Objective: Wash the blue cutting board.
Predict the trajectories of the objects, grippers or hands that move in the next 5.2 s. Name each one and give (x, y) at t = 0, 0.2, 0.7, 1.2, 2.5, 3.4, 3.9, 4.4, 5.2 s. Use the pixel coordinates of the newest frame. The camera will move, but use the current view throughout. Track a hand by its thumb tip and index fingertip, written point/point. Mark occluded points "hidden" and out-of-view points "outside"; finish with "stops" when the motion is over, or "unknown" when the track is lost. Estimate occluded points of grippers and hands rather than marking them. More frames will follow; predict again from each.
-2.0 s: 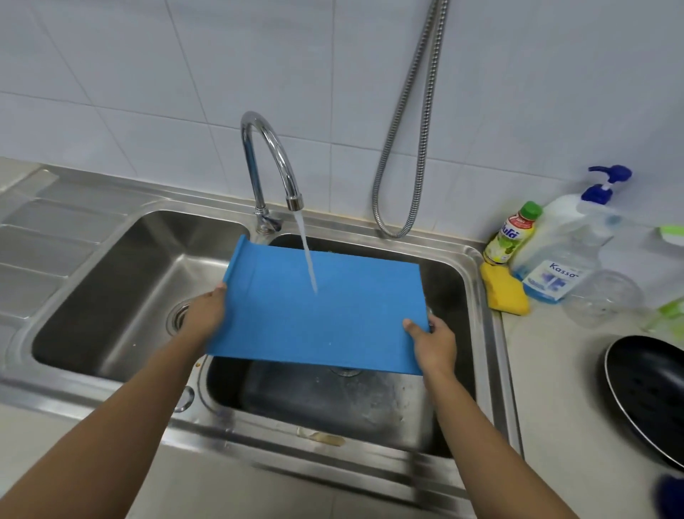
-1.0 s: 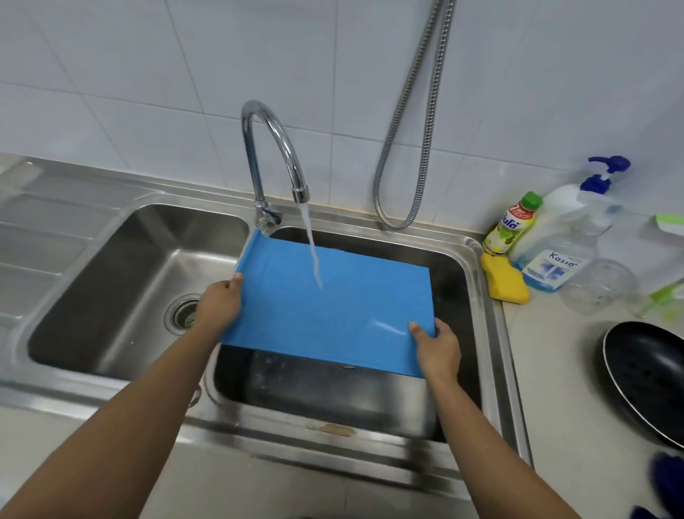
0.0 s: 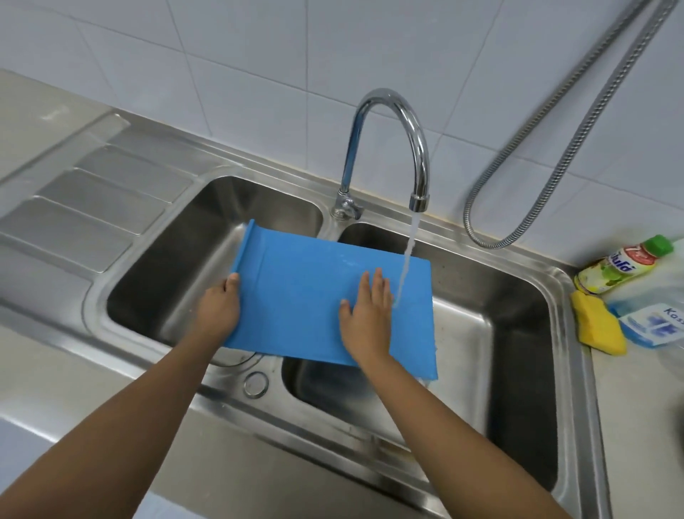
blue cutting board: (333, 301) (333, 300) (328, 300) (325, 304) (416, 286) (449, 301) (465, 300) (462, 317) (513, 444)
chrome faucet lever: (347, 212) (352, 207) (366, 193) stops
left hand: (232, 272)/(233, 287) (228, 279)/(235, 292) (224, 281)/(234, 299) (230, 278)/(231, 289) (316, 275)/(297, 262) (352, 314)/(326, 306) (365, 302)/(342, 284) (348, 328)/(324, 316) (417, 389)/(399, 377)
right hand: (350, 297)/(371, 269) (331, 243)/(355, 208) (340, 225)/(369, 188) (408, 289)/(447, 275) (503, 320)/(507, 318) (535, 327)/(548, 321) (556, 328)/(568, 318) (585, 330)/(614, 315) (645, 496)/(643, 492)

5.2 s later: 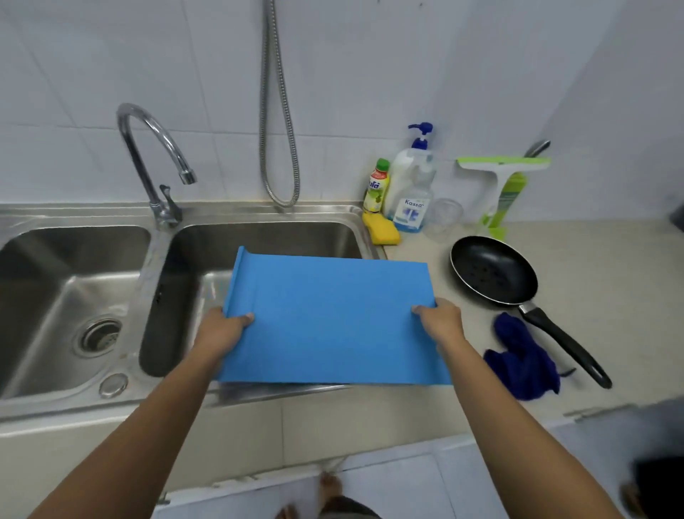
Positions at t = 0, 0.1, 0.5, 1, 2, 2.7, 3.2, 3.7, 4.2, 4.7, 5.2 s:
blue cutting board: (335, 319) (351, 329) (368, 346) (369, 347) (372, 348) (370, 349) (370, 349) (367, 346) (366, 346) (373, 347) (374, 347)
dark blue cloth: (523, 361) (523, 361) (523, 361) (523, 361) (350, 346) (445, 366) (325, 340) (423, 315) (412, 306) (331, 336) (436, 331)
left hand: (254, 315)/(242, 316) (272, 323)/(259, 323) (291, 335)/(276, 338) (293, 341)/(276, 345) (284, 328)/(279, 348) (274, 331)/(283, 346) (272, 329)/(285, 343) (276, 331)/(283, 346) (275, 332)/(280, 360) stops
right hand: (413, 306)/(419, 307) (431, 321)/(437, 323) (444, 342)/(451, 349) (461, 343)/(463, 330) (340, 347)/(349, 318) (437, 384)/(435, 365) (310, 360)/(319, 333) (403, 310)/(415, 301) (401, 303)/(407, 292) (322, 346)/(326, 330) (420, 333)/(431, 321)

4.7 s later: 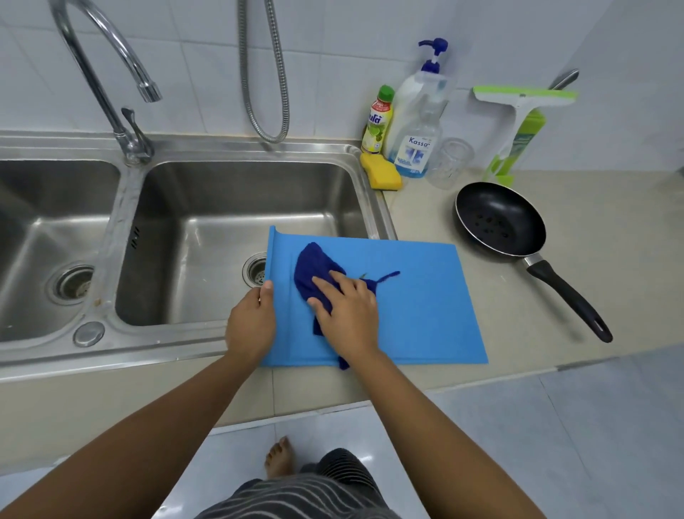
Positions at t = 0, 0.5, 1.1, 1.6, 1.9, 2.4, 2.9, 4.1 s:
dark blue cloth: (325, 287) (437, 285) (480, 329) (333, 319) (310, 259) (307, 284) (333, 348) (336, 288)
right hand: (315, 298)/(319, 281) (419, 286)/(431, 274) (470, 339)/(473, 323) (302, 333)/(301, 307) (282, 252)/(287, 235) (280, 295)/(280, 276) (323, 373)/(312, 360) (307, 294)/(307, 267)

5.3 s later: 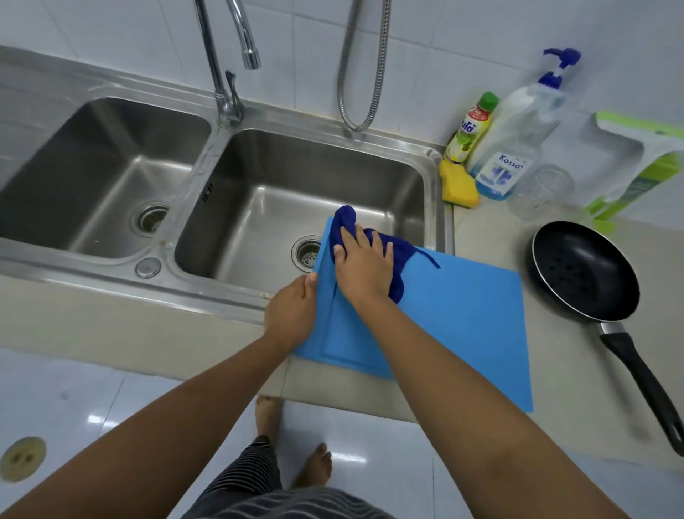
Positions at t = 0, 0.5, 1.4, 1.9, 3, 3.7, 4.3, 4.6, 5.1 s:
blue cutting board: (417, 312) (421, 319) (414, 315) (412, 304) (425, 322) (429, 332) (456, 336) (377, 350) (404, 344)
dark blue cloth: (369, 249) (361, 341) (423, 334) (487, 294) (417, 348) (399, 365) (519, 318) (535, 274) (398, 268)
left hand: (312, 271)/(317, 293) (312, 270)/(317, 294) (315, 271)/(310, 303) (313, 273)/(310, 305) (322, 270)/(319, 292) (311, 340)/(317, 334) (426, 329)/(440, 299) (468, 234)/(462, 225) (383, 193)/(380, 213)
right hand: (341, 245)/(346, 227) (324, 349)/(328, 320) (379, 330)/(399, 304) (462, 273)/(476, 262) (382, 345)/(395, 322) (373, 353)/(376, 348) (555, 341)/(543, 288) (561, 270)/(656, 214) (383, 232)/(415, 205)

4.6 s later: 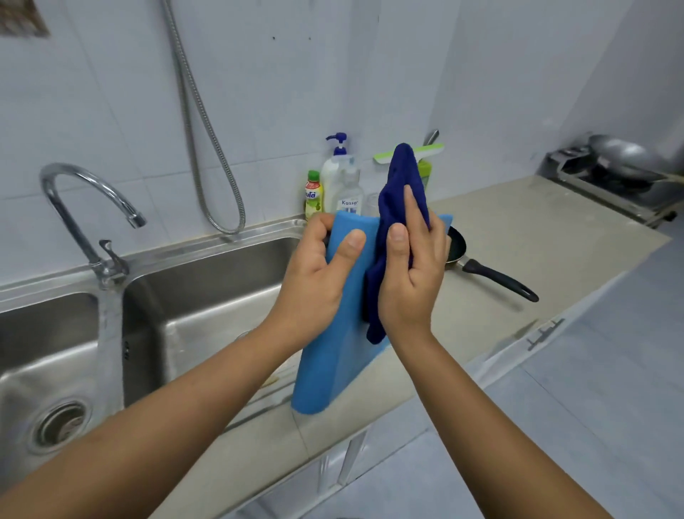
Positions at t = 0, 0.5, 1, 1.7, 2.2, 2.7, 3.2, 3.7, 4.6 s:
blue cutting board: (358, 310) (368, 333) (341, 336) (339, 346) (332, 351) (342, 354) stops
dark blue cloth: (395, 235) (329, 289) (283, 354) (297, 377) (416, 337) (360, 329) (303, 315) (375, 322) (325, 361)
left hand: (360, 231)/(355, 230) (295, 253)/(301, 266) (241, 303)/(259, 313) (237, 319)/(245, 335) (235, 326)/(242, 329) (239, 324)/(252, 327) (240, 323)/(251, 327) (245, 321)/(248, 334) (246, 321)/(250, 329)
right hand: (402, 227)/(414, 191) (311, 274)/(319, 249) (266, 366)/(258, 352) (284, 408)/(273, 392) (395, 332)/(406, 317) (341, 334)/(347, 310) (286, 323)/(287, 303) (348, 321)/(362, 305) (308, 389)/(310, 369)

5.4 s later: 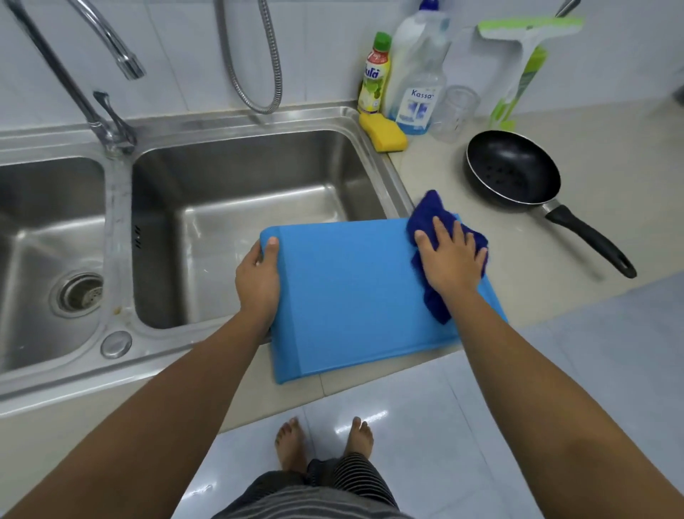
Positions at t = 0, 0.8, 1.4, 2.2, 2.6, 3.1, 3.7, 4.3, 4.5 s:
blue cutting board: (378, 291) (380, 295) (382, 286) (379, 279) (379, 282) (389, 259) (552, 250) outside outside
dark blue cloth: (444, 251) (438, 306) (464, 285) (519, 245) (526, 247) stops
left hand: (273, 240)/(282, 242) (276, 237)/(276, 235) (293, 257)/(260, 255) (293, 254)/(270, 259) (295, 254)/(276, 271) (299, 203)/(287, 219) (492, 166)/(467, 180) outside/(645, 213) outside/(658, 203)
right hand: (422, 234)/(439, 221) (418, 320)/(425, 289) (453, 282)/(458, 267) (491, 254)/(488, 232) (447, 253)/(477, 232) (460, 247)/(482, 240) (650, 267)/(680, 272) outside outside

